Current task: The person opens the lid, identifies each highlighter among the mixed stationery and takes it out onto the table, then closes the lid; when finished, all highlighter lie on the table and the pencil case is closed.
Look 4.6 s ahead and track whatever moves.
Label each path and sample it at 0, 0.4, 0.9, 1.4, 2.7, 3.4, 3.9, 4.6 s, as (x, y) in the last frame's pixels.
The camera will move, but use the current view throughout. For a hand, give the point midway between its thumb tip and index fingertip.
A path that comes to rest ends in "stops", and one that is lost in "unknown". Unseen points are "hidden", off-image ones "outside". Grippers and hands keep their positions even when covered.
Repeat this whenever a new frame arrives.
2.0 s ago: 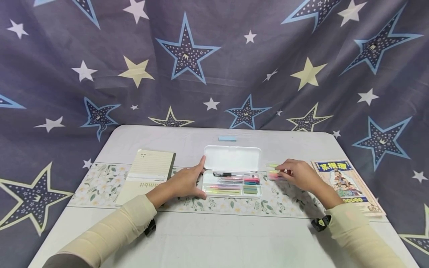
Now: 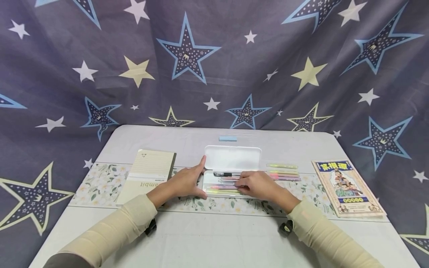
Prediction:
pink highlighter: (225, 187) (227, 186) (239, 178) (258, 173) (282, 168) stops
right hand: (231, 187) (233, 185) (247, 177) (265, 172) (289, 169) (287, 170) (277, 171) (260, 176)

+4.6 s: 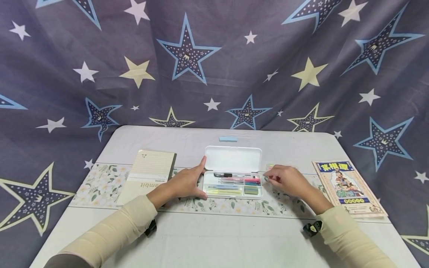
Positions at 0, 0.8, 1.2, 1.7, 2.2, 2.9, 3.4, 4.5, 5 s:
yellow highlighter: (224, 191) (224, 191) (224, 191) (224, 191) (224, 191) (231, 185) (246, 175) (277, 165) (281, 164)
right hand: (261, 177) (236, 187) (232, 190) (231, 190) (231, 190) (240, 183) (254, 175) (284, 166) (287, 163)

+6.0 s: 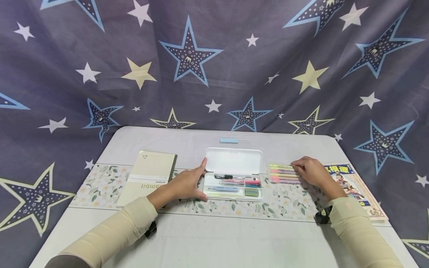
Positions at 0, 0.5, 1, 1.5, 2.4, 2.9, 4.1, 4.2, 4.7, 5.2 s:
pale yellow highlighter: (224, 194) (224, 194) (224, 194) (224, 194) (224, 194) (224, 194) (224, 194) (224, 194) (227, 192) (238, 187)
right hand: (288, 165) (287, 164) (278, 168) (261, 174) (237, 188) (234, 193) (233, 196) (233, 196) (234, 192) (245, 186)

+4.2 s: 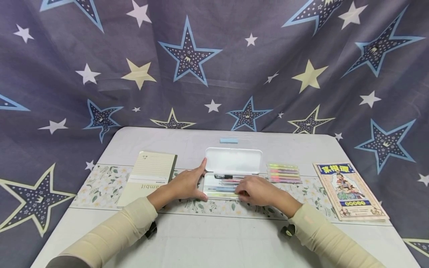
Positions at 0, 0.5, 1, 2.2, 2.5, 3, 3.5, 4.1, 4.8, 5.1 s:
pale yellow highlighter: (224, 194) (226, 192) (238, 187) (272, 184) (278, 184) (283, 185) (284, 187) stops
right hand: (232, 196) (234, 192) (245, 186) (279, 184) (284, 184) (290, 186) (290, 184) (279, 179) (253, 182) (243, 185)

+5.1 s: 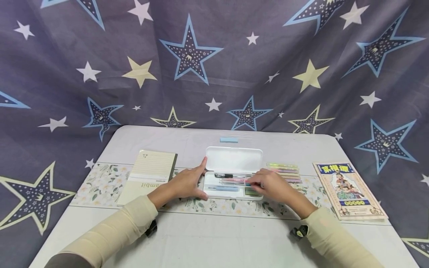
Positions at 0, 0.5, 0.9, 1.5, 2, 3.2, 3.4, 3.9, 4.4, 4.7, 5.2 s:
blue highlighter: (223, 189) (223, 189) (223, 189) (223, 191) (223, 191) (257, 180) (265, 178) (279, 180) (284, 182) stops
right hand: (243, 184) (233, 189) (232, 190) (231, 191) (233, 191) (264, 180) (271, 179) (285, 181) (292, 184) (294, 185) (292, 179)

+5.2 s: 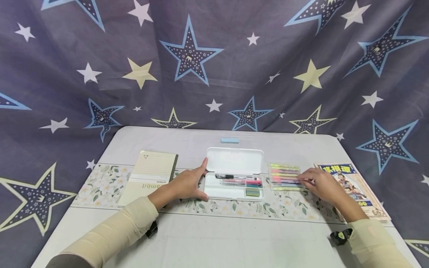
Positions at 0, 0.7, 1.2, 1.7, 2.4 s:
right hand: (293, 180) (269, 159) (260, 151) (257, 153) (260, 169)

